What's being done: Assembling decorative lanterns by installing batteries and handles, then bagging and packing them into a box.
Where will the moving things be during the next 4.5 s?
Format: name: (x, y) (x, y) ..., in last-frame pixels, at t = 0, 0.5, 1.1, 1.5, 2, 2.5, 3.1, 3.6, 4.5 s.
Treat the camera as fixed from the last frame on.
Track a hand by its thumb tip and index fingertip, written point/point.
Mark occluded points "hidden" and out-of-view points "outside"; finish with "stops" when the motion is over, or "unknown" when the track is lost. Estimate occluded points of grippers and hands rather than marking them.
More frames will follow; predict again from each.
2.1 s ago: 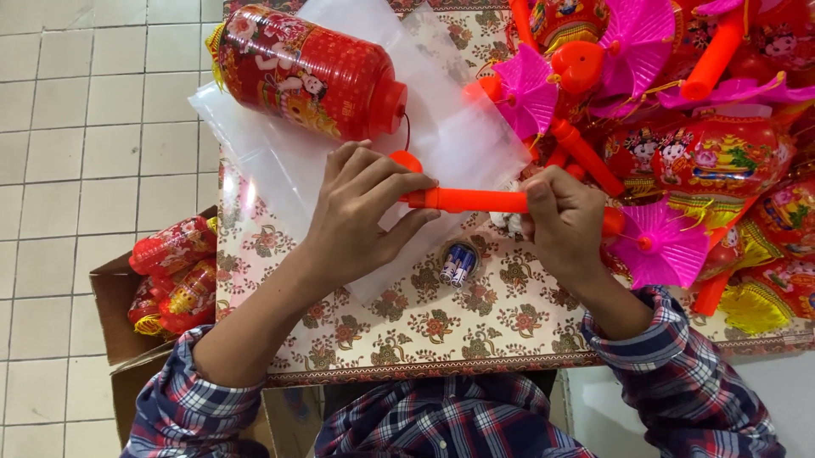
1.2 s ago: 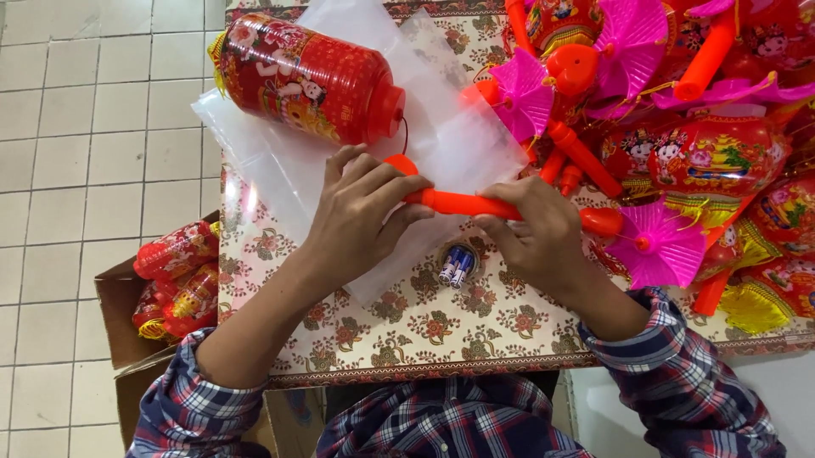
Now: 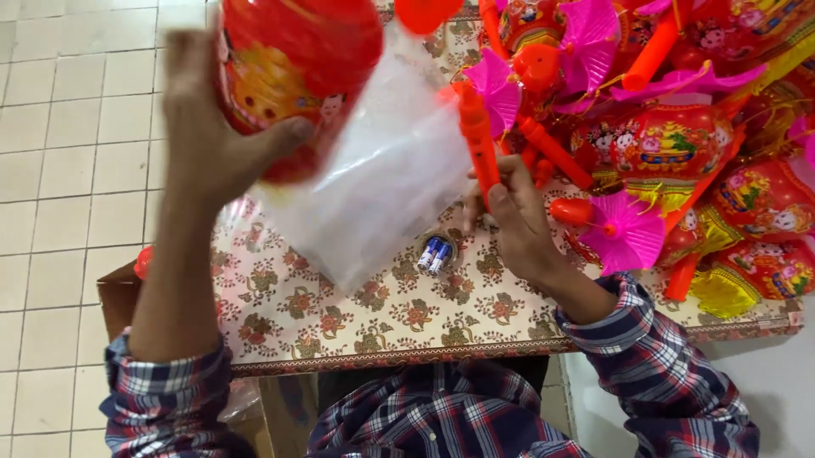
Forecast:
red decorated lantern: (295, 76) (361, 146) (343, 134) (345, 132) (358, 141) (358, 119) (354, 125) (387, 157) (373, 137)
white wiping rag: (481, 216) (479, 210) (477, 202) (511, 199) (490, 166) (381, 169) (370, 186) (469, 126) (405, 205)
left hand: (318, 120)/(252, 40) (285, 132)/(380, 129) (272, 131)/(351, 113) (286, 130)/(358, 119) (322, 151)/(366, 122) (332, 161)/(356, 124) (332, 160)/(362, 136) (347, 174)/(386, 157) (335, 157)/(378, 157)
right hand: (491, 187)/(473, 177) (431, 189)/(417, 186) (470, 219)/(479, 187) (521, 165)/(520, 188) (508, 151)/(492, 153) (376, 186)/(363, 128) (376, 180)/(418, 73) (480, 134)/(480, 106) (378, 196)/(344, 175)

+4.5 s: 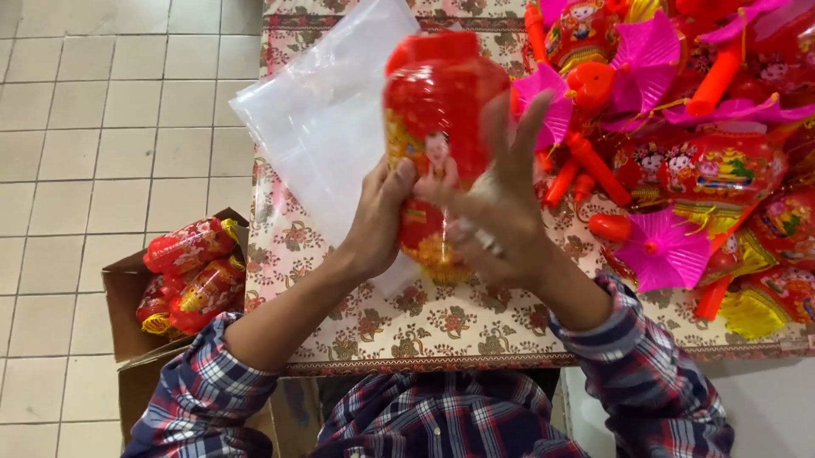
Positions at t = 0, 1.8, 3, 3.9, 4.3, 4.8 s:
red decorated lantern: (442, 146) (467, 197) (441, 187) (440, 183) (430, 163) (423, 239)
white wiping rag: (479, 216) (533, 222) (459, 220) (515, 199) (445, 234) hidden
left hand: (411, 164)/(439, 166) (419, 174)/(460, 198) (398, 148)/(461, 172) (393, 139)/(441, 163) (380, 127)/(427, 153) (425, 177)/(439, 140)
right hand: (444, 205)/(416, 182) (551, 168)/(569, 99) (447, 294)/(416, 237) (527, 154)/(565, 85) (434, 270)/(440, 203) (477, 197)/(446, 145)

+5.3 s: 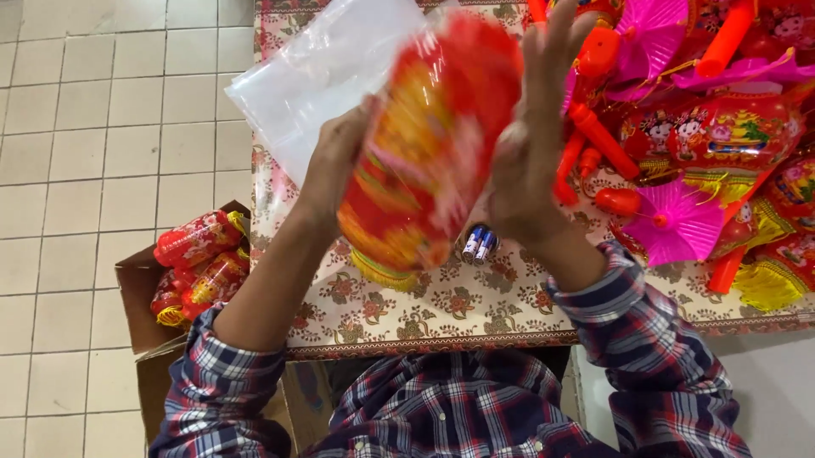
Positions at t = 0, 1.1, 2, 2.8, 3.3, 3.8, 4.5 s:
red decorated lantern: (427, 146) (423, 115) (409, 116) (407, 151) (400, 123) (377, 123) (415, 152)
left hand: (376, 110)/(418, 106) (333, 120)/(409, 100) (389, 140)/(394, 82) (346, 179)/(395, 105) (354, 168)/(397, 105) (320, 117)/(363, 93) (331, 123)/(408, 121)
right hand: (509, 146)/(536, 41) (483, 215)/(486, 135) (482, 127)/(476, 81) (458, 161)/(472, 112) (459, 130)/(459, 97) (454, 153)/(462, 108) (445, 148)/(448, 118)

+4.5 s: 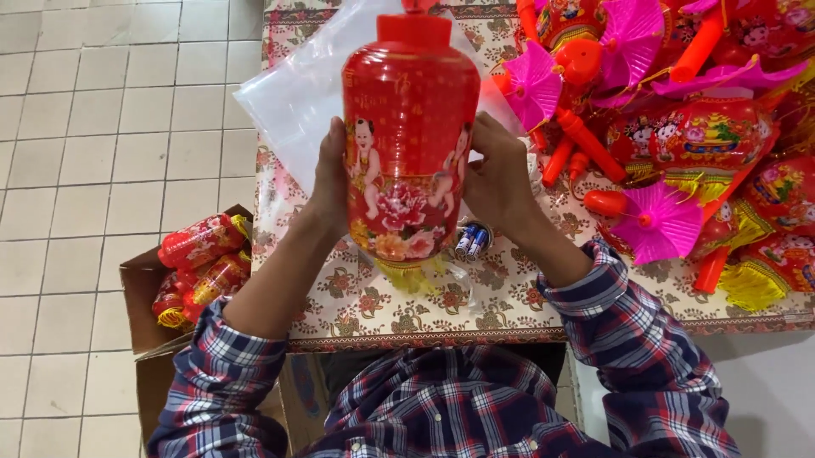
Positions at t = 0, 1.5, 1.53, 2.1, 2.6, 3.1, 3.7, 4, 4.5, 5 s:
red decorated lantern: (407, 146) (211, 92) (214, 89) (304, 87) (162, 109) (186, 178) (210, 232) (157, 274) (286, 302) (304, 263)
orange-red lantern handle: hidden (294, 73) (297, 72) hidden hidden hidden hidden (207, 181) (255, 254) (272, 239)
clear plastic bag: (312, 108) (386, 115) (388, 115) (605, 77) (354, 106) (342, 114) (344, 114) (335, 118) (327, 128) (324, 144)
left hand: (330, 117)/(402, 118) (190, 71)/(268, 51) (192, 73)/(269, 53) (237, 82)/(314, 59) (249, 135)/(316, 96) (272, 204)/(303, 165) (248, 254)/(275, 175) (228, 324)/(250, 213) (320, 368)/(285, 259) (340, 280)/(280, 208)
right hand: (438, 147)/(441, 119) (449, 129)/(451, 127) (455, 123)/(456, 122) (719, 95)/(699, 20) (411, 115)/(440, 110) (390, 218)/(387, 176) (407, 199)/(411, 192) (395, 192)/(408, 188) (395, 174)/(408, 169) (377, 203)/(380, 189)

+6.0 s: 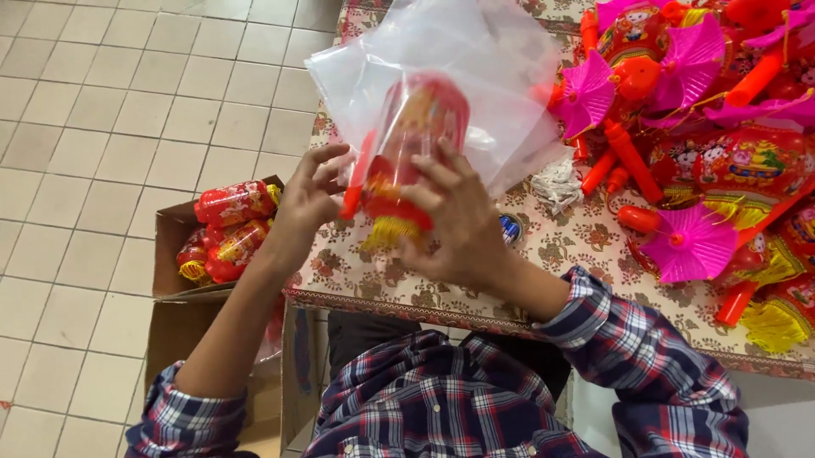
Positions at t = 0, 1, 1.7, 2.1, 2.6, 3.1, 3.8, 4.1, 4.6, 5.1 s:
red decorated lantern: (414, 150) (436, 85) (417, 73) (413, 85) (419, 77) (421, 89) (421, 95) (419, 97) (421, 86) (378, 78)
orange-red lantern handle: (359, 172) (392, 124) (400, 121) (377, 120) (374, 125) (376, 130) (371, 132) (376, 135) (365, 119) (293, 90)
clear plastic bag: (427, 108) (421, 104) (407, 97) (414, 109) (423, 129) (433, 132) (421, 103) (418, 99) (413, 80) (344, 100)
left hand: (350, 195)/(352, 153) (393, 196)/(376, 179) (414, 210)/(425, 198) (374, 178)/(373, 174) (338, 205)/(357, 181) (353, 180)/(366, 177) (338, 157)/(334, 147) (362, 184)/(344, 125) (326, 113)/(334, 110) outside/(199, 29)
right hand: (388, 238)/(402, 185) (468, 163)/(471, 156) (510, 135)/(513, 120) (557, 147)/(503, 90) (516, 120)/(501, 115) (512, 146)/(514, 128) (525, 111)/(539, 100) (498, 158)/(497, 102) (525, 89)/(512, 74) outside

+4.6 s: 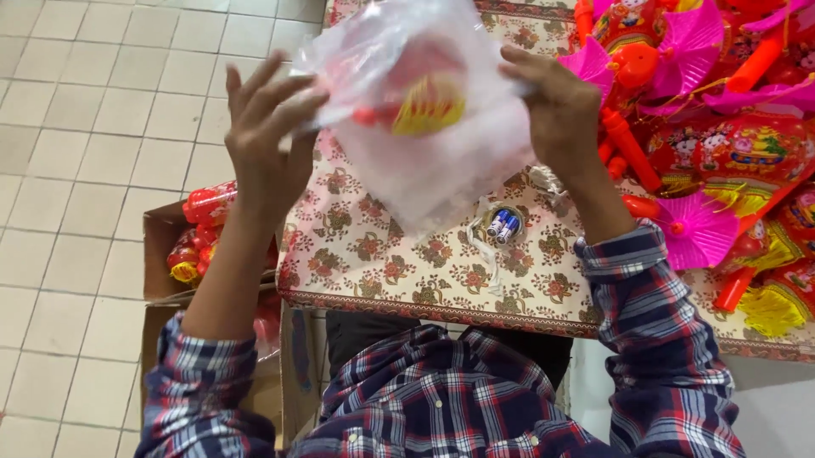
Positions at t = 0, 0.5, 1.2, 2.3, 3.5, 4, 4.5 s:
red decorated lantern: (414, 76) (370, 69) (91, 305) (192, 366) (43, 415) hidden hidden
orange-red lantern handle: (357, 112) (280, 83) (71, 355) hidden hidden hidden hidden
clear plastic bag: (407, 70) (336, 93) (6, 370) (158, 372) (200, 368) stops
red decorated lantern: (211, 204) hidden hidden (217, 250) (15, 248) (438, 134) hidden
left hand: (316, 107)/(324, 104) outside/(176, 21) (34, 370)/outside (206, 309)/(188, 303) (69, 329)/outside (323, 253)/(231, 200) (416, 242)/(408, 214)
right hand: (519, 77)/(506, 62) outside (93, 214)/(123, 200) (250, 250)/(242, 246) (118, 221)/(177, 180) (507, 170)/(618, 67) unknown

